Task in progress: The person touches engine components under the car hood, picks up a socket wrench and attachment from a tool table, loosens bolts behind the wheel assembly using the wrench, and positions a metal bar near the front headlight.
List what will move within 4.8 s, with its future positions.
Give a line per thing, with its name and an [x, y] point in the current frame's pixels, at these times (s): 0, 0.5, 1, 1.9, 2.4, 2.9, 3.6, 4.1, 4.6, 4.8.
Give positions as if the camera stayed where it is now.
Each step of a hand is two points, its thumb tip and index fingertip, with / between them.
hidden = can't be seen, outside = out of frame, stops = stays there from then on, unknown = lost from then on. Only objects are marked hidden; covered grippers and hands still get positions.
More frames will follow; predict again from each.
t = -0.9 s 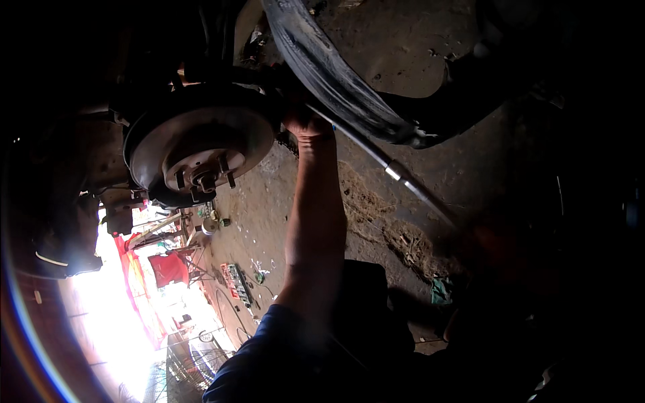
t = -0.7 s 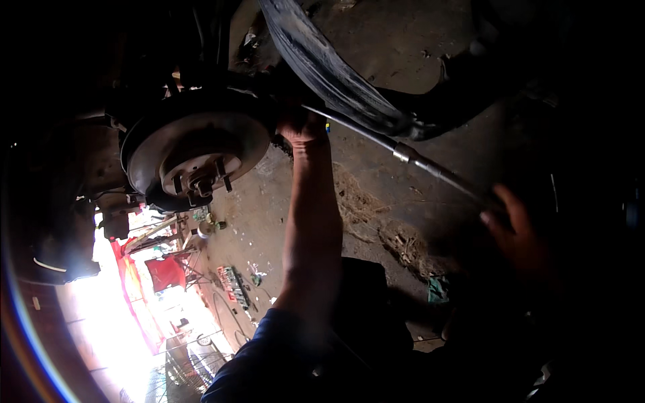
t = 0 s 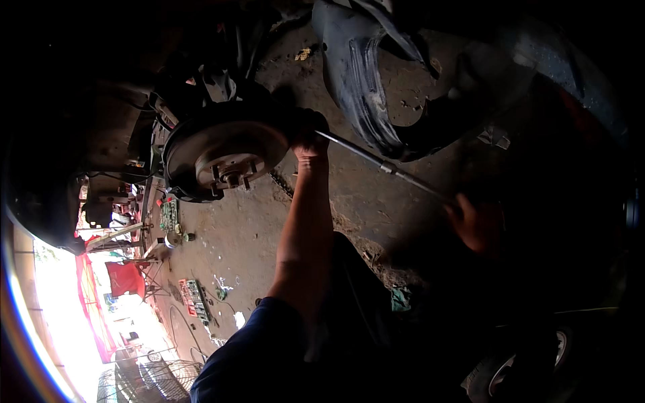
L-shaped socket wrench: [348, 146] [357, 141] [353, 137] [332, 148] [347, 220] [378, 299] [505, 391] [424, 373] [196, 373] [171, 358]
metal extension pipe: [421, 186] [437, 176] [437, 169] [406, 193] [432, 236] [430, 330] hidden outside hidden outside
left hand: [281, 115]/[287, 127] [281, 109]/[292, 119] [279, 106]/[292, 115] [289, 119]/[299, 129] [341, 185]/[346, 189] [355, 275]/[365, 281] [278, 278]/[292, 275] [304, 386]/[332, 387] [194, 350]/[203, 371] [155, 350]/[169, 369]
right hand: [440, 207]/[453, 195] [456, 192]/[471, 187] [457, 184]/[474, 184] [432, 218]/[447, 219] [464, 252]/[479, 247] [417, 334]/[444, 319] [500, 385]/[499, 392] outside outside outside

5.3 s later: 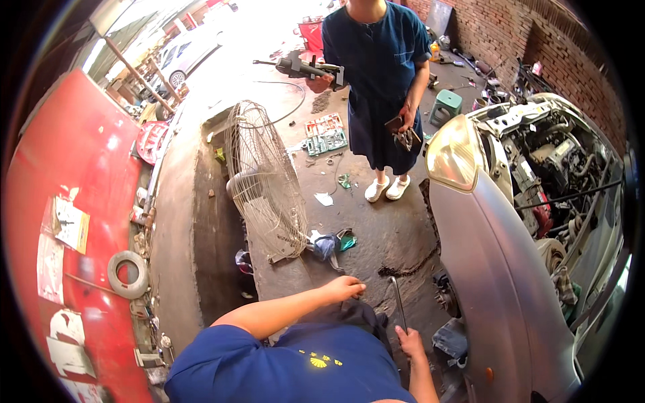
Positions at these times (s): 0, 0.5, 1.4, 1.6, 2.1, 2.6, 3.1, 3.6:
L-shaped socket wrench: [400, 307] [397, 305] [437, 193] [456, 170] [445, 139] [422, 97] [416, 61] [437, 67]
metal extension pipe: [410, 355] [418, 332] [437, 255] [453, 251] [453, 209] [439, 151] [474, 143] [473, 152]
left hand: [364, 286]/[363, 290] [378, 240]/[381, 243] [422, 126]/[427, 130] [428, 133]/[437, 146] [448, 139]/[448, 161] [426, 92]/[427, 100] [414, 61]/[415, 73] [435, 74]/[427, 79]
right hand: [396, 327]/[400, 336] [392, 316]/[399, 326] [430, 233]/[429, 230] [444, 212]/[448, 197] [445, 217]/[457, 187] [440, 163]/[445, 159] [472, 148]/[483, 147] [472, 153]/[483, 159]

